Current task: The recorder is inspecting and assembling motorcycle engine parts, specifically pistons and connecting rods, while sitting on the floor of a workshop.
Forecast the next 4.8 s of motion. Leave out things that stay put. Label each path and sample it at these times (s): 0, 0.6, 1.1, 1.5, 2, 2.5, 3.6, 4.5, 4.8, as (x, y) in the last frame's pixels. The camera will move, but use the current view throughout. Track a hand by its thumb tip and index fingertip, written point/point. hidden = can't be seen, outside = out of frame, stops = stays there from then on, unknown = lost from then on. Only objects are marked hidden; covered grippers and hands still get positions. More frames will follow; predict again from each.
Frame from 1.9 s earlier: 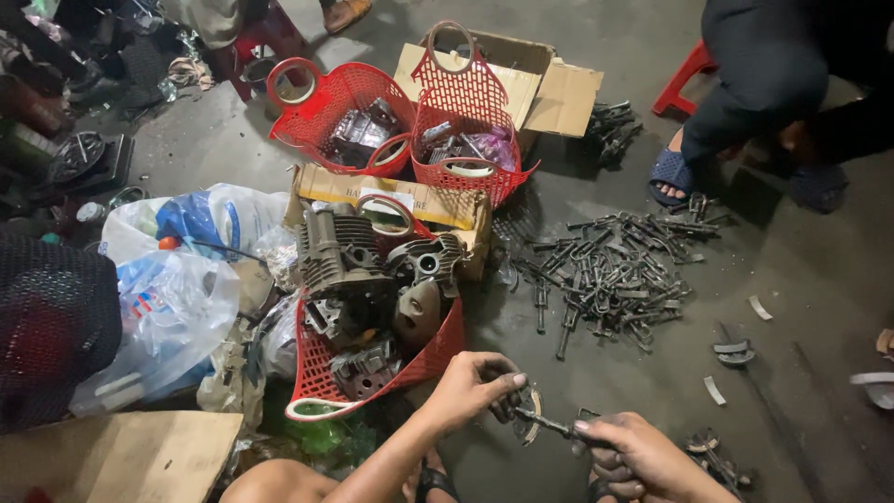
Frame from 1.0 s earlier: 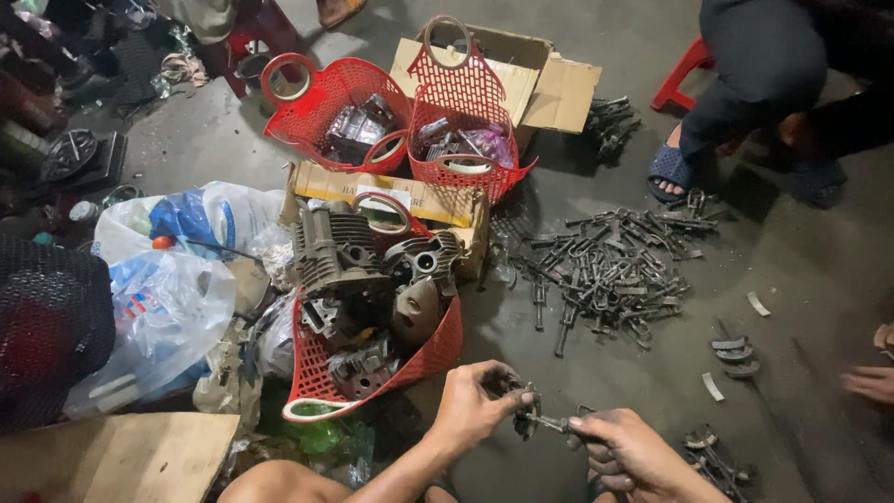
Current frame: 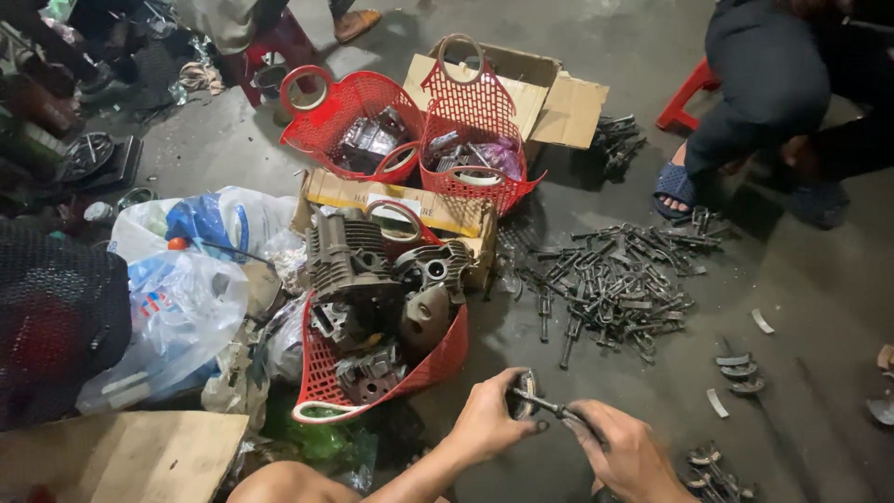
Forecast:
screw clamp with curved shoe fitted: (542, 404) (543, 405) (536, 405) (539, 406) (534, 396) (535, 412) (552, 426) stops
left hand: (541, 428)/(528, 374) (542, 445)/(535, 393) (526, 414)/(531, 371) (527, 415)/(531, 370) (526, 408)/(535, 358) (528, 418)/(532, 373) (535, 437)/(559, 390) (549, 459)/(559, 389) (543, 443)/(554, 392)
right hand: (573, 426)/(572, 404) (572, 426)/(572, 410) (570, 427)/(567, 440) (557, 436)/(561, 430) (557, 470)/(558, 451) (558, 448)/(562, 419) (562, 424)/(554, 423) stops

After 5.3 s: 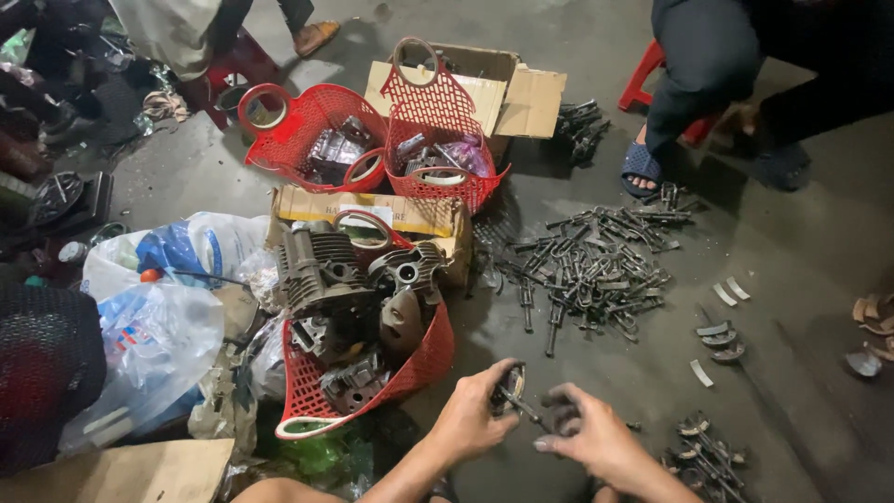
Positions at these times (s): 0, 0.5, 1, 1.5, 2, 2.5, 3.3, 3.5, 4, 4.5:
screw clamp with curved shoe fitted: (518, 400) (517, 393) (515, 393) (527, 397) (536, 399) (533, 404) (504, 375) (478, 369) (562, 355) (584, 340)
bare metal screw clamp: (626, 425) (626, 425) (626, 425) (626, 425) (626, 425) (626, 425) (626, 425) (623, 403) (619, 374) (640, 337)
left hand: (513, 416)/(517, 362) (505, 403)/(505, 349) (507, 405)/(507, 352) (520, 412)/(527, 355) (526, 406)/(536, 359) (529, 411)/(539, 368) (492, 373)/(486, 334) (474, 376)/(474, 354) (563, 343)/(560, 324) (570, 351)/(568, 342)
right hand: (539, 439)/(543, 408) (551, 417)/(552, 414) (543, 419)/(545, 413) (534, 425)/(534, 415) (535, 437)/(543, 437) (540, 457)/(554, 424) (569, 376)/(576, 367) (594, 395)/(592, 385) (607, 397)/(620, 385) (610, 368)/(623, 347)

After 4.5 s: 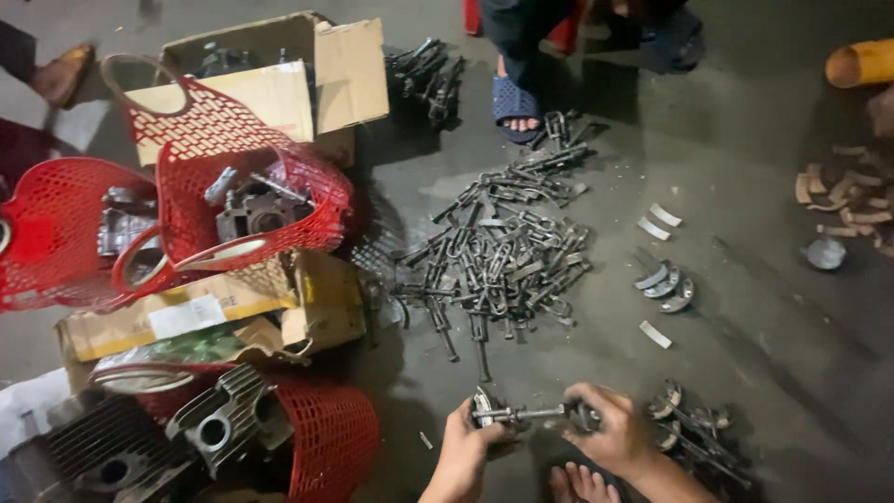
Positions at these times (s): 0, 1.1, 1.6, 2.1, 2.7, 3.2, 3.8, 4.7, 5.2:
screw clamp with curved shoe fitted: (517, 414) (518, 423) (533, 420) (541, 426) (538, 411) (698, 446) (678, 475) (678, 475) hidden
bare metal screw clamp: (584, 415) (579, 410) (577, 416) (562, 456) (578, 409) (565, 386) (546, 352) stops
metal screw clamp with long bolt: (479, 342) (479, 342) (479, 342) (479, 342) (479, 342) (479, 342) (450, 366) (462, 372) (491, 372)
curved metal shoe: (679, 299) (679, 299) (679, 299) (679, 299) (679, 299) (679, 299) (679, 299) (681, 307) (547, 384)
left hand: (505, 429)/(502, 412) (518, 435)/(507, 404) (518, 425)/(512, 389) (531, 432)/(536, 392) (528, 418)/(517, 381) (478, 375)/(493, 353) (450, 369)/(445, 357) (452, 376)/(451, 367) (480, 375)/(483, 365)
right hand: (565, 430)/(573, 396) (565, 400)/(569, 410) (579, 408)/(573, 426) (578, 426)/(577, 447) (578, 417)/(584, 427) (721, 466)/(726, 451) (621, 351)/(623, 335) (690, 300)/(702, 315) (573, 375)/(567, 382)

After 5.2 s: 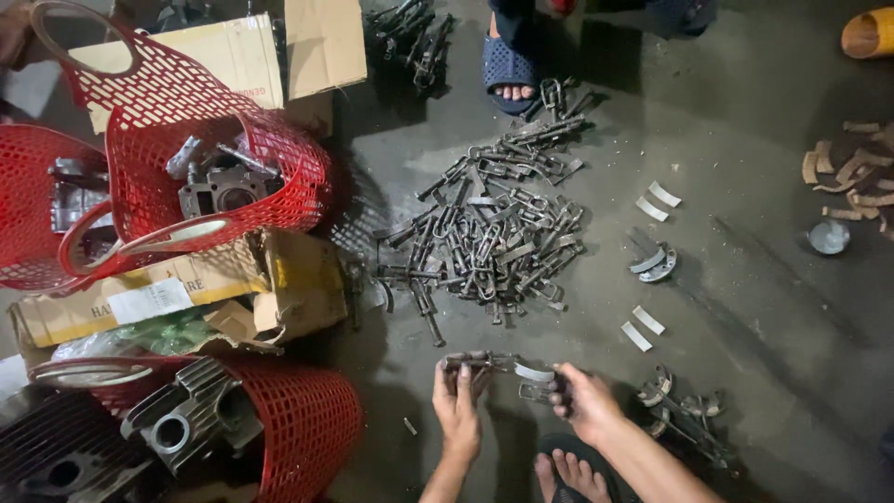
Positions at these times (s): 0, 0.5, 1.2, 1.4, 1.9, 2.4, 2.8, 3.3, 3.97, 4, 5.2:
metal screw clamp with long bolt: (476, 362) (485, 355) (488, 351) (487, 351) (485, 352) (484, 353) (483, 354) (484, 354) (487, 354) (487, 354) (507, 383)
curved metal shoe: (534, 373) (515, 361) (510, 358) (509, 358) (509, 357) (503, 361) (503, 360) (507, 360) (504, 359) (504, 359) (480, 374)
curved friction lining: (636, 337) (636, 337) (636, 337) (636, 337) (514, 368) (511, 358) (509, 358) (512, 358) hidden hidden (488, 368)
curved metal backing strip: (549, 293) (549, 293) (549, 293) (549, 293) (549, 293) (549, 293) (548, 295) (521, 358) (509, 355) (509, 355) (492, 367)
left hand: (463, 368)/(467, 358) (478, 361)/(481, 354) (480, 358)/(481, 350) (478, 358)/(480, 350) (479, 358)/(482, 349) (479, 359)/(480, 349) (478, 359)/(479, 350) (479, 357)/(481, 349) (480, 360)/(478, 349) (481, 360)/(479, 349) (497, 375)/(482, 355)
right hand: (561, 365)/(555, 372) (535, 357)/(532, 365) (640, 359)/(661, 356) (633, 350)/(651, 344) (530, 368)/(529, 381) (529, 351)/(533, 368) (549, 309)/(566, 297) (542, 369)/(546, 354) (535, 381)/(527, 349) (535, 381)/(526, 350) (522, 392)/(529, 380)

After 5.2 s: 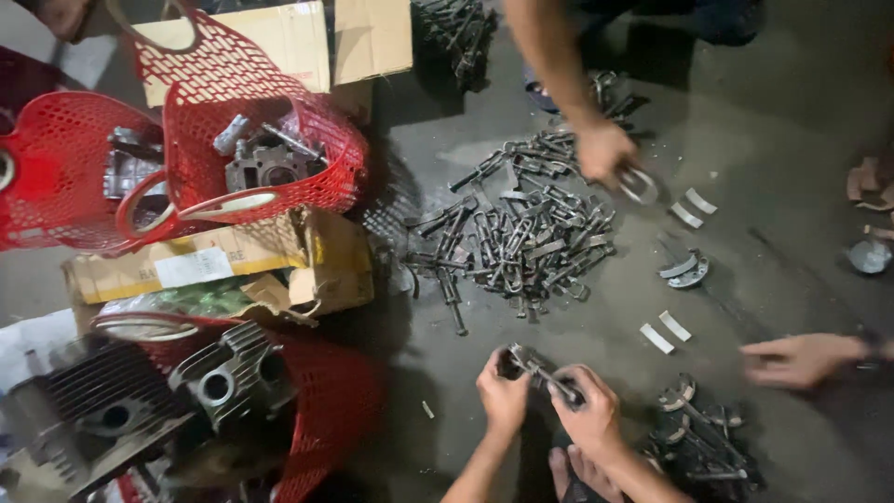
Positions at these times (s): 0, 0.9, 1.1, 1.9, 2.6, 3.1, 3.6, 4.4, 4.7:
metal screw clamp with long bolt: (542, 374) outside outside outside outside outside outside outside outside
curved metal shoe: (514, 363) outside outside outside outside outside outside outside outside
curved friction lining: (522, 359) outside outside outside outside outside outside outside outside
curved metal backing strip: (528, 358) hidden hidden hidden outside outside outside outside outside
left hand: (527, 369)/(513, 349) outside outside outside outside outside outside outside outside
right hand: (553, 386)/(561, 375) outside outside outside outside outside outside outside outside

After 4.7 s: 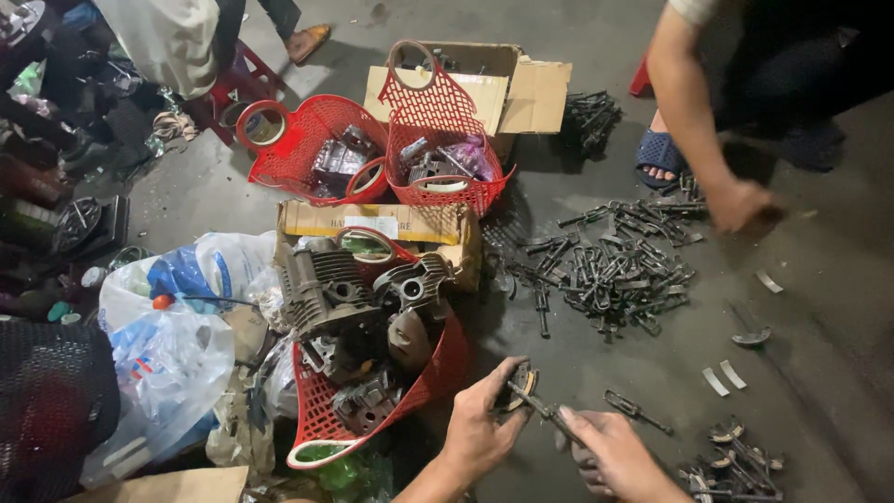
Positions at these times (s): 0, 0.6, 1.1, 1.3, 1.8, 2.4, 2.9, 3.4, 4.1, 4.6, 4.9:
metal screw clamp with long bolt: (539, 407) (536, 395) (539, 401) (542, 403) (557, 422) (556, 423) (547, 405) (545, 414) (551, 408) (498, 308) (520, 356)
curved metal shoe: (518, 388) (518, 382) (516, 385) (520, 392) (540, 413) (538, 415) (530, 399) (528, 400) (531, 385) (454, 304) (485, 346)
curved friction lining: (529, 386) (528, 379) (527, 381) (533, 388) (552, 411) (549, 414) (543, 395) (541, 397) (540, 384) hidden hidden
left hand: (528, 410)/(520, 359) (531, 401)/(521, 358) (528, 402)/(521, 359) (529, 409)/(529, 364) (541, 435)/(551, 385) (551, 431)/(554, 389) (537, 416)/(536, 374) (530, 418)/(533, 373) (539, 404)/(540, 360) (477, 316)/(469, 274) (492, 359)/(485, 309)
right hand: (569, 420)/(567, 431) (562, 416)/(568, 410) (569, 405)/(570, 436) (566, 409)/(564, 421) (565, 399)/(563, 402) (565, 399)/(563, 401) (568, 408)/(573, 394) (559, 454)/(572, 443) (551, 445)/(572, 440) (500, 240)/(498, 181) (596, 344)/(606, 329)

